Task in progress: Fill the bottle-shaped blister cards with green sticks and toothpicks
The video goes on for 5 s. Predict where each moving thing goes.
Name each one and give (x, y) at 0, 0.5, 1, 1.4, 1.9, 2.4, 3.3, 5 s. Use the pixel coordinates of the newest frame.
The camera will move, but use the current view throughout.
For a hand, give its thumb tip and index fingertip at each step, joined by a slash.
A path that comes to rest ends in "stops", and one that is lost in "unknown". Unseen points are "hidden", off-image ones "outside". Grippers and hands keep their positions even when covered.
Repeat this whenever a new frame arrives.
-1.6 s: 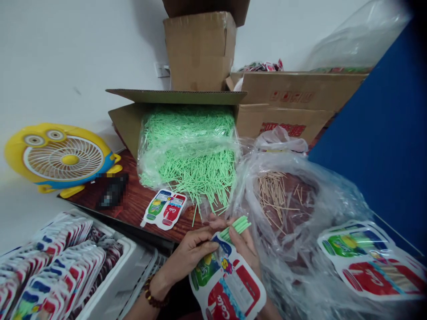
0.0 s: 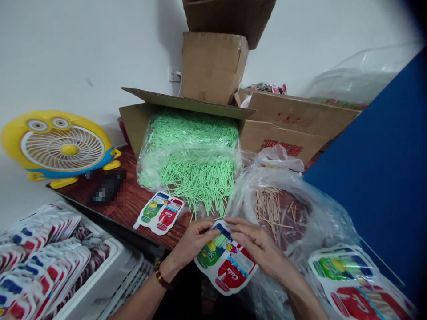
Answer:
bottle-shaped cola and lime blister card: (225, 258) (223, 255) (224, 244) (226, 243) (226, 245) (226, 248) (236, 267) (224, 259)
left hand: (222, 231)/(223, 238) (219, 228)/(221, 236) (223, 240)/(225, 232) (224, 239)/(226, 234) (224, 240)/(226, 236) (228, 243)/(226, 232) (245, 255)/(237, 259) (230, 247)/(224, 254)
right hand: (235, 235)/(224, 230) (232, 230)/(223, 234) (232, 227)/(230, 231) (231, 234)/(231, 234) (233, 234)/(232, 235) (232, 235)/(232, 238) (259, 228)/(258, 238) (265, 193)/(265, 192)

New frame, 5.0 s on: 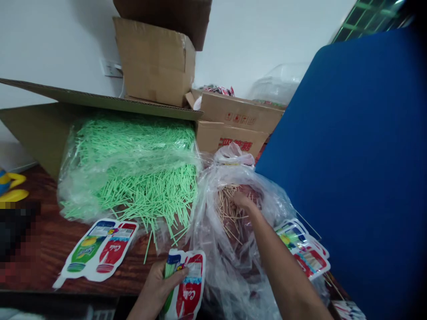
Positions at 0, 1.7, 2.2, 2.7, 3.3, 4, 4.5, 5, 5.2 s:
bottle-shaped cola and lime blister card: (185, 284) (192, 297) (193, 297) (196, 301) (220, 307) outside (238, 316) (207, 311) (205, 309)
bunch of tan toothpicks: hidden (241, 215) (237, 224) (237, 230) (243, 257) (235, 274) (235, 270) (239, 230) (237, 231)
left hand: (190, 269)/(186, 277) (199, 276)/(195, 282) (199, 277)/(195, 284) (202, 283)/(196, 291) (221, 300)/(217, 310) outside (231, 315)/outside (210, 307)/(204, 317) (208, 303)/(201, 313)
right hand: (226, 192)/(226, 191) (237, 220)/(235, 215) (235, 224)/(231, 225) (237, 226)/(232, 230) (237, 255)/(227, 259) (229, 277)/(224, 285) (230, 276)/(223, 283) (243, 238)/(235, 234) (243, 238)/(234, 234)

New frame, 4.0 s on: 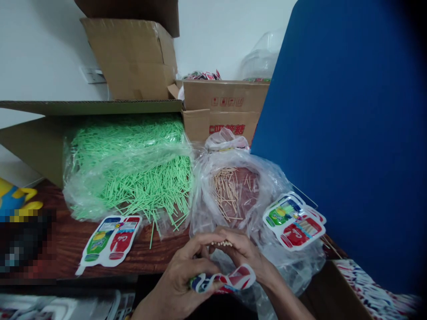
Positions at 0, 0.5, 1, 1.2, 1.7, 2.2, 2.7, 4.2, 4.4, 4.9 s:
bottle-shaped cola and lime blister card: (223, 281) (223, 276) (199, 276) (199, 276) (201, 277) (204, 272) (206, 282) (196, 247) (196, 244) (195, 242)
bunch of tan toothpicks: (222, 244) (222, 241) (235, 209) (234, 211) (241, 207) (245, 215) (225, 229) hidden hidden hidden
left hand: (220, 281)/(229, 283) (217, 276)/(223, 280) (201, 273)/(197, 282) (201, 270)/(196, 279) (201, 271)/(197, 281) (206, 263)/(205, 270) (207, 268)/(208, 270) (197, 241)/(199, 236) (198, 239)/(199, 231) (193, 234)/(192, 231)
right hand: (215, 246)/(213, 254) (217, 246)/(212, 253) (239, 216)/(232, 214) (239, 216)/(232, 214) (244, 210)/(242, 215) (246, 208)/(244, 209) (225, 221)/(221, 222) (202, 241)/(201, 232) stops

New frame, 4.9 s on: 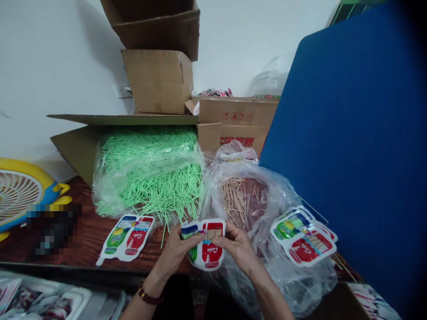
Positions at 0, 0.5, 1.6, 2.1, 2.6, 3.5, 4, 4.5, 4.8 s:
bottle-shaped cola and lime blister card: (205, 244) (206, 242) (302, 238) (290, 237) stops
bottle-shaped cola and lime blister card: (127, 237) (127, 237) (127, 237) (127, 237) (128, 236) (123, 237) (142, 239) (150, 243) (151, 247)
bunch of green sticks: hidden hidden hidden hidden hidden hidden (192, 194) (185, 212) (186, 206)
left hand: (205, 234)/(204, 232) (206, 235)/(204, 231) (214, 250)/(217, 245) (114, 239)/(112, 232) (118, 231)/(114, 228) (115, 230)/(115, 229) (135, 236)/(137, 228) (142, 238)/(143, 231) (143, 239)/(146, 232)
right hand: (214, 240)/(213, 231) (210, 236)/(209, 232) (307, 231)/(321, 227) (190, 199)/(187, 202) (182, 207)/(190, 204) unknown

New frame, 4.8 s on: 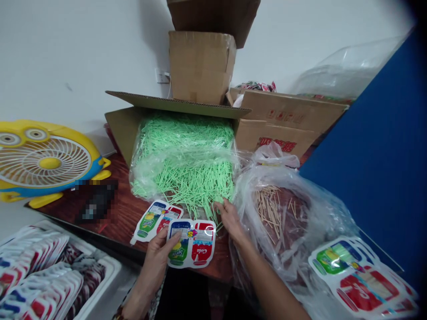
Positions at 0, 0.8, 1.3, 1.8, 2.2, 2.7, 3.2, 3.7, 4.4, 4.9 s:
bottle-shaped cola and lime blister card: (191, 244) (203, 266) (204, 268) (210, 278) (219, 285) (224, 272) (226, 268) (219, 242) (206, 233) (212, 240)
bunch of green sticks: (219, 204) (220, 209) (221, 210) (226, 214) (231, 221) (230, 232) hidden hidden hidden hidden
left hand: (182, 233)/(182, 224) (194, 244)/(192, 245) (195, 248)/(195, 247) (202, 247)/(202, 250) (211, 253)/(211, 261) (216, 252)/(216, 256) (215, 241)/(217, 241) (212, 230)/(213, 232) (211, 234)/(213, 223) (211, 234)/(213, 228)
right hand: (217, 202)/(215, 205) (218, 210)/(213, 210) (220, 208)/(215, 213) (226, 209)/(225, 206) (234, 216)/(231, 212) (226, 235)/(222, 230) (226, 227)/(215, 220) (223, 223)/(223, 228) (214, 217)/(216, 221) (218, 211)/(216, 217)

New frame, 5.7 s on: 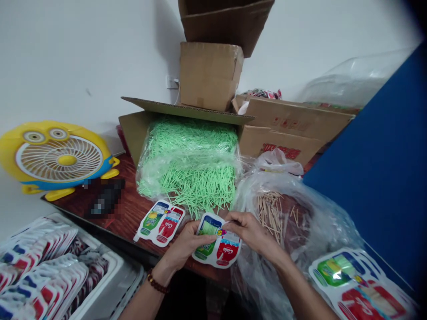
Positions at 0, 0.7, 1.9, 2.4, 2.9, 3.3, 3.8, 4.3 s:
bottle-shaped cola and lime blister card: (217, 241) (231, 262) (233, 260) (237, 267) (242, 272) (245, 278) (248, 280) (254, 287)
bunch of tan toothpicks: hidden hidden hidden (282, 216) (280, 233) (283, 239) (283, 243) (295, 247)
left hand: (218, 238)/(219, 229) (242, 253)/(236, 252) (238, 249)/(233, 252) (243, 253)/(237, 259) (247, 259)/(241, 264) (250, 264)/(245, 268) (253, 267)/(249, 271) (259, 274)/(256, 281)
right hand: (223, 226)/(224, 230) (242, 244)/(243, 249) unknown

